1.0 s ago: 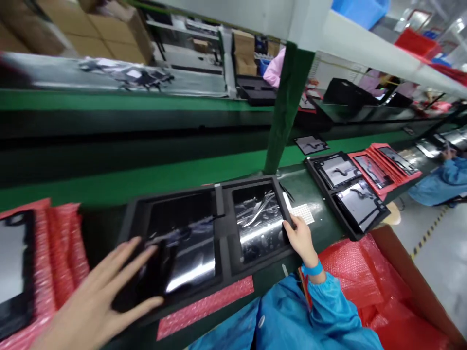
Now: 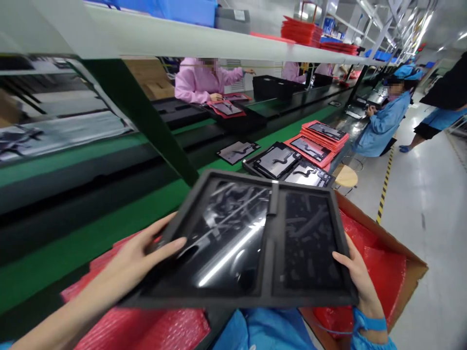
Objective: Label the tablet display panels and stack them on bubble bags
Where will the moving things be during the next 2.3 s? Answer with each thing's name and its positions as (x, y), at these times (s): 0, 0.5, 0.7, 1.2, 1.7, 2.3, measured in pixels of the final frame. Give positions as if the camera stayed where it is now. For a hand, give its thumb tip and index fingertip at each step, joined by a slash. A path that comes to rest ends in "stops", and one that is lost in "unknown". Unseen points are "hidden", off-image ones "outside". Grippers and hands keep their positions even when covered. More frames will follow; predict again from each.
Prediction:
black foam tray: (259, 241) (308, 166) (300, 168) stops
glossy black display panel with film: (223, 235) (288, 150) (281, 155) stops
glossy black display panel with film: (310, 241) (328, 176) (315, 176) stops
right hand: (333, 251)/(336, 229) (337, 191)/(344, 181) (326, 188)/(330, 183) (325, 190)/(330, 187) (326, 192)/(332, 188) (328, 190)/(335, 189)

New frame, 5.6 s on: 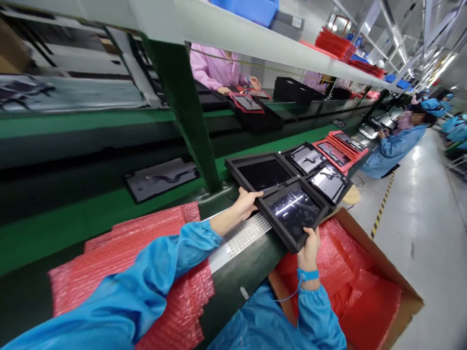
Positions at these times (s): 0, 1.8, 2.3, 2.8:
black foam tray: (279, 194) (299, 180) (298, 184) (290, 186)
glossy black display panel with film: (264, 174) (280, 167) (279, 168) (270, 170)
glossy black display panel with film: (295, 212) (309, 195) (309, 197) (307, 200)
silver-backed display panel with flex cable: (162, 179) hidden hidden (230, 228)
right hand: (305, 229)/(311, 222) (310, 208)/(319, 196) (321, 208)/(326, 203) (252, 240)/(250, 240)

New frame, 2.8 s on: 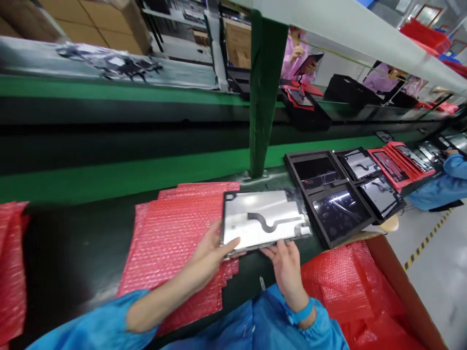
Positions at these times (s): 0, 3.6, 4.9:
silver-backed display panel with flex cable: (264, 219) (312, 169) (312, 169)
stack of red bubble bags: (179, 248) hidden (189, 243)
red bubble bag: hidden (357, 285) (407, 320)
right hand: (283, 238)/(278, 236) (335, 268)/(342, 274) (399, 296)/(402, 301)

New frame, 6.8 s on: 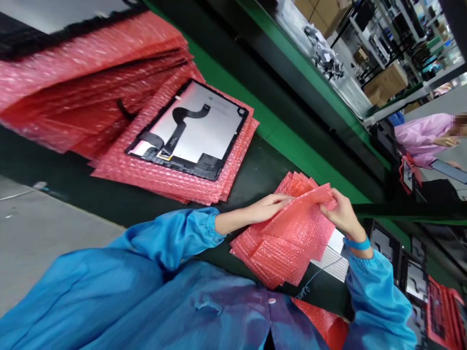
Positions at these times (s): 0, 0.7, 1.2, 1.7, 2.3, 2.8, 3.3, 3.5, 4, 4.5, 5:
silver-backed display panel with flex cable: (382, 243) (382, 243) (382, 243) (382, 243) (382, 243) (376, 249) (406, 259) (423, 287) (326, 204) (282, 213) (290, 219)
stack of red bubble bags: (281, 233) (275, 229) (270, 224) (260, 225) (263, 223) (267, 225) (278, 229) (285, 234) stops
red bubble bag: (299, 224) (306, 230) (290, 221) (280, 222) (281, 218) (280, 220) (294, 224) (309, 232) hidden hidden hidden
black tweezers: (348, 240) (348, 240) (348, 240) (348, 240) (339, 238) (380, 272) (393, 272) (397, 302) (300, 299) (341, 261) (346, 250)
left hand: (294, 200)/(298, 204) (290, 206)/(289, 184) (283, 203)/(277, 176) (276, 203)/(271, 172) (279, 210)/(281, 180) (279, 206)/(278, 179) (288, 210)/(287, 180) (315, 250)/(320, 224) (327, 193)/(315, 173) (297, 190)/(295, 173) (304, 237)/(312, 217)
right hand: (321, 207)/(323, 199) (320, 230)/(325, 226) (320, 224)/(323, 214) (350, 232)/(348, 229) (336, 242)/(341, 245) (391, 260)/(384, 259) (407, 265)/(404, 266) (403, 296)/(398, 303) (301, 324)/(281, 314) (340, 260)/(330, 255) (344, 247)/(337, 241)

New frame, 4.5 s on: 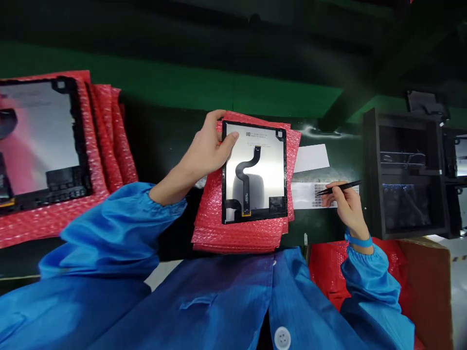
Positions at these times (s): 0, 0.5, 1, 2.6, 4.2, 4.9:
silver-backed display panel with flex cable: (255, 173) (257, 172) (254, 173) (220, 179) stops
black tweezers: (339, 188) (342, 173) (316, 172) hidden hidden hidden
left hand: (240, 138)/(228, 117) (273, 186)/(274, 158) (274, 191)/(285, 171) (285, 128)/(290, 100) unknown
right hand: (335, 187)/(327, 187) (337, 170)/(330, 167) (308, 171)/(308, 165) unknown

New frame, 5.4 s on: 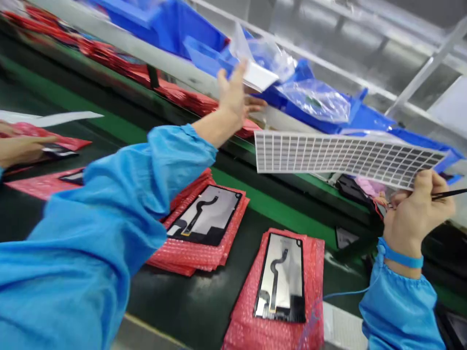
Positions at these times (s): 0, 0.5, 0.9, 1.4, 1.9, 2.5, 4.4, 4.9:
silver-backed display panel with flex cable: hidden (352, 241) (352, 241) (352, 241) (352, 241) (330, 230) (422, 306) (409, 300)
black tweezers: (445, 194) (409, 281) (395, 314) (326, 298) (332, 283) (346, 280) hidden hidden
white grid label sheet: (347, 157) (352, 251) (354, 299) (344, 292) (341, 290) (341, 290) hidden hidden
left hand: (240, 65)/(248, 70) (317, 265)/(319, 259) (319, 297)/(322, 278) (306, 290)/(303, 281) (319, 242)/(313, 239) (308, 231)/(304, 224) (416, 315)/(408, 310) (407, 297)/(394, 291)

